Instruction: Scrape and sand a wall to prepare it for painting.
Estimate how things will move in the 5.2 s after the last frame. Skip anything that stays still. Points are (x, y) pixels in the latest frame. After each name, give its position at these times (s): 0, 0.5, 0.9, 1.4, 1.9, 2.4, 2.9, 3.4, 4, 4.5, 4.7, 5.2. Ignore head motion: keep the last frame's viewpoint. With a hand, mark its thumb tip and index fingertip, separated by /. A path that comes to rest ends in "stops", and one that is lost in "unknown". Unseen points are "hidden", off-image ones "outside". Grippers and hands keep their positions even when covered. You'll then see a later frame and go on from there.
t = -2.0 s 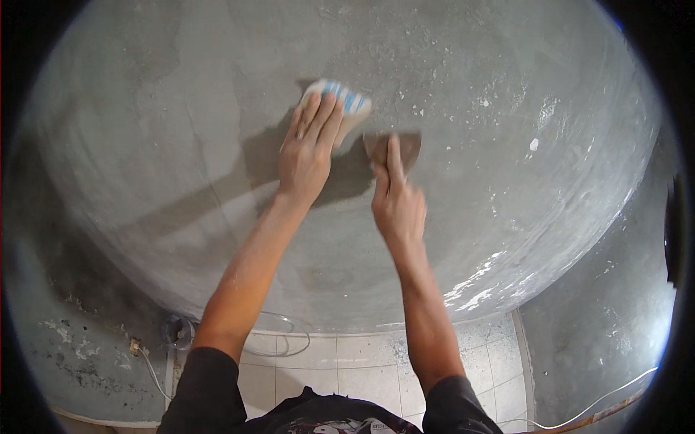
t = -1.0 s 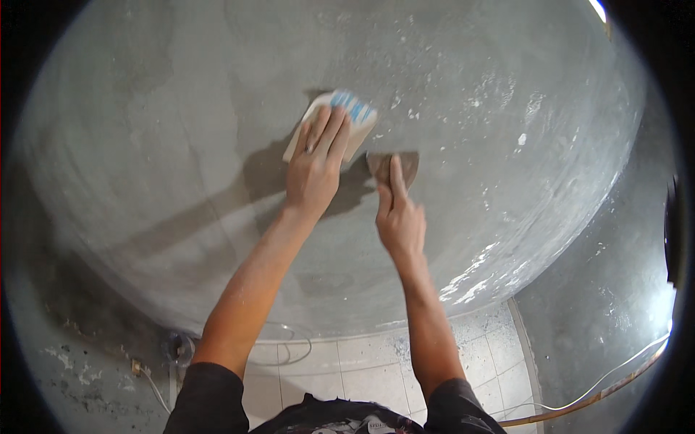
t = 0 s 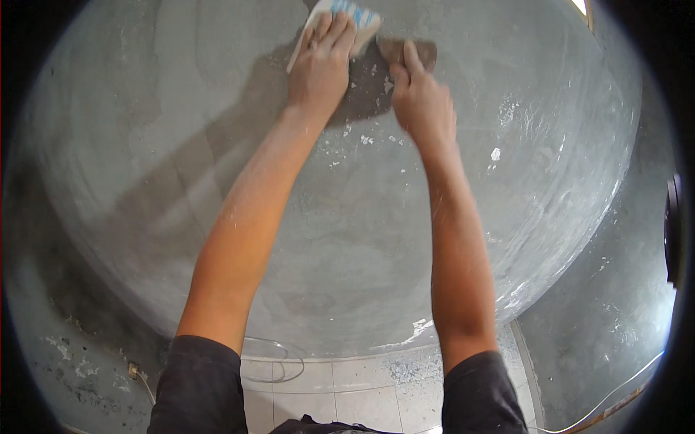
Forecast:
folded sandpaper with blue print: (337, 27) (350, 5) (335, 154) (322, 135) (318, 127) (329, 221) (327, 168) (400, 107) (445, 31) (446, 69) (449, 71) (454, 77)
metal putty scraper: (408, 58) (400, 43) (389, 180) (385, 171) (389, 167) (453, 95) (402, 204) (462, 155) (508, 102) (511, 95) (521, 54) (523, 77)
left hand: (342, 55)/(350, 28) (352, 40)/(359, 14) (336, 168)/(345, 143) (325, 152)/(331, 127) (322, 155)/(326, 128) (326, 238)/(333, 215) (338, 188)/(338, 159) (398, 130)/(412, 105) (444, 50)/(455, 27) (443, 92)/(462, 70) (444, 96)/(464, 73) (452, 99)/(468, 80)
right hand: (398, 76)/(409, 52) (391, 68)/(401, 39) (378, 192)/(387, 161) (378, 186)/(387, 156) (380, 187)/(391, 156) (442, 107)/(455, 85) (401, 212)/(413, 185) (454, 166)/(466, 141) (504, 111)/(508, 89) (513, 101)/(513, 85) (519, 69)/(520, 52) (524, 81)/(525, 64)

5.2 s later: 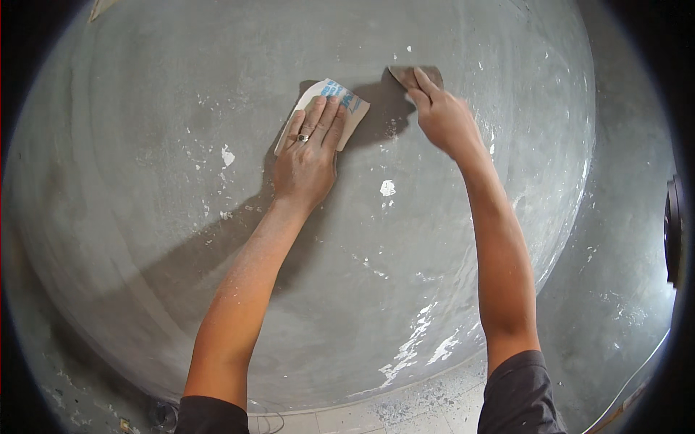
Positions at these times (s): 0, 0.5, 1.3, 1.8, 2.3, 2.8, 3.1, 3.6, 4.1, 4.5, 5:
folded sandpaper with blue print: (325, 114) (335, 114) (343, 113) (326, 115) (326, 116) (331, 116) (335, 117) (329, 119) (400, 43) (415, 32) (438, 64)
metal putty scraper: (418, 81) (426, 58) (451, 84) (439, 62) (412, 72) (402, 74) (399, 207) (425, 157) (462, 74) (468, 55) (480, 102)
left hand: (329, 140)/(342, 111) (337, 140)/(350, 113) (340, 141)/(353, 110) (330, 143)/(341, 107) (331, 140)/(338, 107) (334, 142)/(341, 109) (334, 143)/(341, 111) (328, 145)/(342, 112) (406, 70)/(410, 47) (420, 56)/(424, 36) (438, 85)/(446, 65)
right hand: (417, 86)/(419, 65) (425, 73)/(429, 58) (442, 101)/(438, 82) (442, 83)/(442, 63) (411, 95)/(412, 67) (400, 101)/(402, 74) (396, 215)/(398, 184) (423, 171)/(427, 142) (459, 92)/(453, 75) (473, 68)/(469, 54) (482, 108)/(477, 88)

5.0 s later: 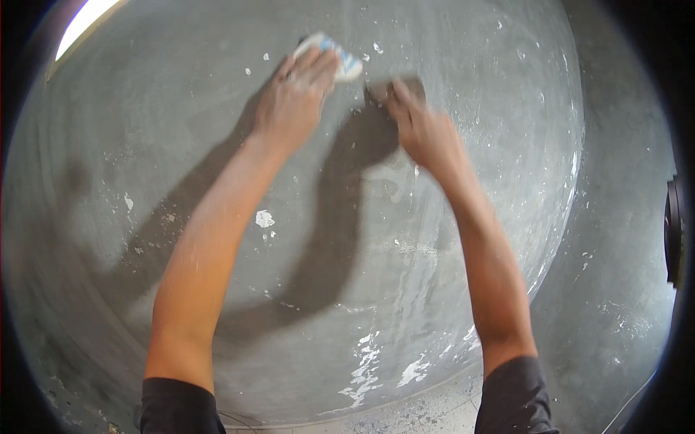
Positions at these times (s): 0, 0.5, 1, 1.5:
folded sandpaper with blue print: (324, 61) (306, 62) (297, 37) (301, 35)
metal putty scraper: (396, 94) (387, 90) (378, 64) (380, 65)
left hand: (328, 85)/(336, 59) (309, 82)/(313, 59) (297, 60)/(305, 35) (301, 56)/(300, 33)
right hand: (396, 100)/(392, 77) (387, 98)/(385, 76) (383, 82)/(382, 64) (378, 80)/(380, 57)

